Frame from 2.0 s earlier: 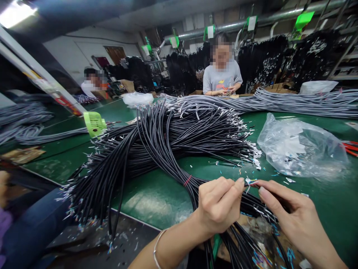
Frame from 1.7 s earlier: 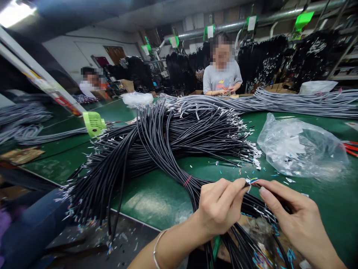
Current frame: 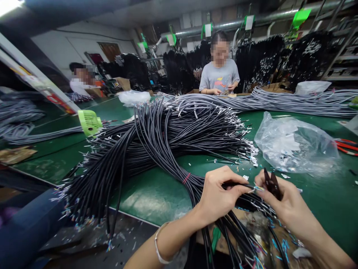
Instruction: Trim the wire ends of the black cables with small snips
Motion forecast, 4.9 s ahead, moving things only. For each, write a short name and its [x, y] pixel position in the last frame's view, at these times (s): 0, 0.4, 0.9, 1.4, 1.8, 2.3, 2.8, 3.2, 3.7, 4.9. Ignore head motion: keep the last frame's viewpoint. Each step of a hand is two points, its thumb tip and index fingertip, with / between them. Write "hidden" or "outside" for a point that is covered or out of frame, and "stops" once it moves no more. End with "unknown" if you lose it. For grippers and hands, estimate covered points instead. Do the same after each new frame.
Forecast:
small black snips: [272, 185] [280, 188] [288, 192] [335, 176] [285, 188] [288, 192] [286, 185] [287, 185] [280, 192] [276, 181]
left hand: [252, 188]/[249, 186] [251, 184]/[251, 189] [251, 185]/[250, 192] [249, 185]/[249, 193] [249, 183]/[248, 192] [251, 187]/[246, 191] [254, 190]/[251, 193] [250, 184]/[249, 190] [251, 186]/[248, 192] [258, 190]/[260, 178]
right hand: [254, 186]/[257, 190] [261, 181]/[262, 184] [257, 185]/[263, 189] [288, 170]/[290, 170] [259, 182]/[257, 181] [259, 185]/[258, 186] [260, 187]/[259, 191] [258, 185]/[252, 182] [256, 188]/[247, 179] [251, 182]/[246, 182]

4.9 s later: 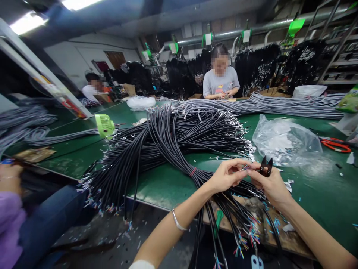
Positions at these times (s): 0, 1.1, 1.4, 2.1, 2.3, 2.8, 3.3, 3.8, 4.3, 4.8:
small black snips: [266, 168] [262, 165] [260, 166] [274, 170] [272, 173] [264, 167] [263, 171] [265, 173] [271, 185] [271, 179]
black cable with colored wire ends: hidden hidden hidden [241, 163] [241, 165] [235, 162] [238, 164] [241, 163] [245, 173] [244, 172]
left hand: [251, 173]/[254, 166] [251, 188]/[256, 187] [248, 183]/[258, 190] [245, 164]/[248, 153] [246, 166]/[250, 159] [244, 163]/[243, 162] [245, 164]/[244, 164] [245, 159]/[246, 167] [250, 164]/[244, 182] [255, 168]/[249, 177]
right hand: [246, 169]/[243, 171] [259, 165]/[252, 161] [259, 166]/[251, 162] [261, 164]/[255, 155] [259, 168]/[252, 159] [253, 166]/[253, 153] [252, 169]/[246, 160] [254, 168]/[248, 162] [256, 179]/[254, 165] [255, 171]/[252, 161]

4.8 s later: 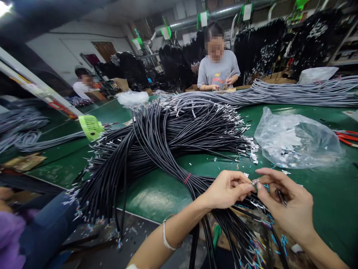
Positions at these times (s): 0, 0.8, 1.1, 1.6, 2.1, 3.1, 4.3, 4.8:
small black snips: [281, 197] [269, 187] [269, 184] [266, 180] [261, 191] [265, 184] [274, 188] [264, 179]
black cable with colored wire ends: [246, 185] [244, 176] [243, 178] [236, 170] [243, 177] [234, 175] [243, 178] [235, 175]
left hand: [260, 185]/[252, 191] [252, 175]/[250, 183] [255, 179]/[246, 185] [244, 167]/[242, 180] [252, 176]/[247, 183] [243, 175]/[238, 179] [247, 175]/[245, 193] [249, 180]/[241, 186]
right hand: [260, 184]/[256, 172] [258, 181]/[250, 175] [254, 180]/[251, 184] [254, 174]/[244, 169] [255, 180]/[250, 177] [252, 182]/[243, 170] [256, 182]/[249, 175] [250, 179]/[246, 181]

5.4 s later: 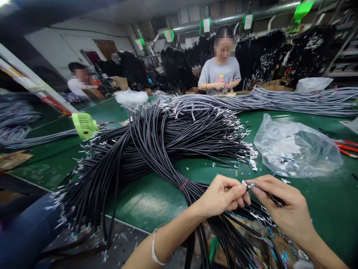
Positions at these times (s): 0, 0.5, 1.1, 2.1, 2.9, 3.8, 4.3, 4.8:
small black snips: [274, 199] [269, 199] [268, 196] [260, 218] [312, 169] [281, 196] [274, 194] [284, 199]
left hand: [252, 185]/[247, 204] [256, 193]/[244, 198] [253, 186]/[246, 197] [244, 189]/[250, 194] [250, 185]/[252, 189] [249, 184]/[250, 189] [256, 190]/[248, 194] [263, 200]/[242, 194]
right hand: [255, 191]/[247, 186] [254, 190]/[252, 191] [259, 190]/[253, 185] [258, 195]/[256, 202] [290, 163]/[291, 175] [262, 189]/[257, 185] [257, 187]/[255, 187] [261, 191]/[257, 187]

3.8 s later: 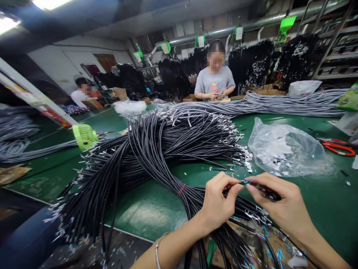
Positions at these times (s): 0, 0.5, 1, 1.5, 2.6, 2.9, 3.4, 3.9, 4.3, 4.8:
small black snips: [268, 193] [264, 192] [272, 195] [270, 200] [259, 194] [259, 195] [265, 197] [263, 196] [271, 190] [261, 183]
black cable with colored wire ends: [238, 184] [239, 186] [239, 190] [239, 190] [233, 186] [234, 187] [234, 186] [230, 186] [236, 192] [239, 188]
left hand: [240, 184]/[242, 189] [247, 188]/[240, 194] [251, 197]/[235, 194] [254, 197]/[236, 195] [227, 185]/[233, 189] [227, 186]/[233, 188] [233, 186]/[233, 185] [234, 185]/[237, 195] [243, 193]/[240, 195] [241, 188]/[242, 192]
right hand: [252, 187]/[247, 183] [249, 186]/[247, 187] [251, 189]/[247, 185] [254, 191]/[249, 189] [248, 191]/[241, 179] [246, 192]/[237, 187] [248, 190]/[241, 184] [250, 192]/[244, 186] [249, 187]/[252, 192] [247, 185]/[247, 188]

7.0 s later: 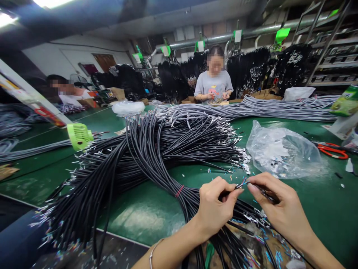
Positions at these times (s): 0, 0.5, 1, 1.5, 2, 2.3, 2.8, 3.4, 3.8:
small black snips: [268, 194] [268, 189] [270, 195] [276, 195] [272, 190] [271, 190] [268, 199] [268, 186] [271, 196]
black cable with colored wire ends: [234, 189] [235, 188] [233, 192] [193, 162] [243, 184] [242, 183] [241, 188] [240, 193] [240, 190]
left hand: [238, 189]/[235, 196] [238, 188]/[239, 192] [242, 191]/[242, 183] [204, 162]/[208, 166] [246, 179]/[243, 195] [245, 179]/[245, 194] [243, 185]/[243, 202] [247, 194]/[249, 196] [243, 191]/[244, 187]
right hand: [252, 188]/[247, 186] [249, 185]/[248, 189] [253, 188]/[248, 188] [259, 186]/[254, 186] [259, 185]/[251, 180] [260, 186]/[252, 182] [262, 193]/[248, 184] [250, 187]/[247, 190] [252, 191]/[251, 198]

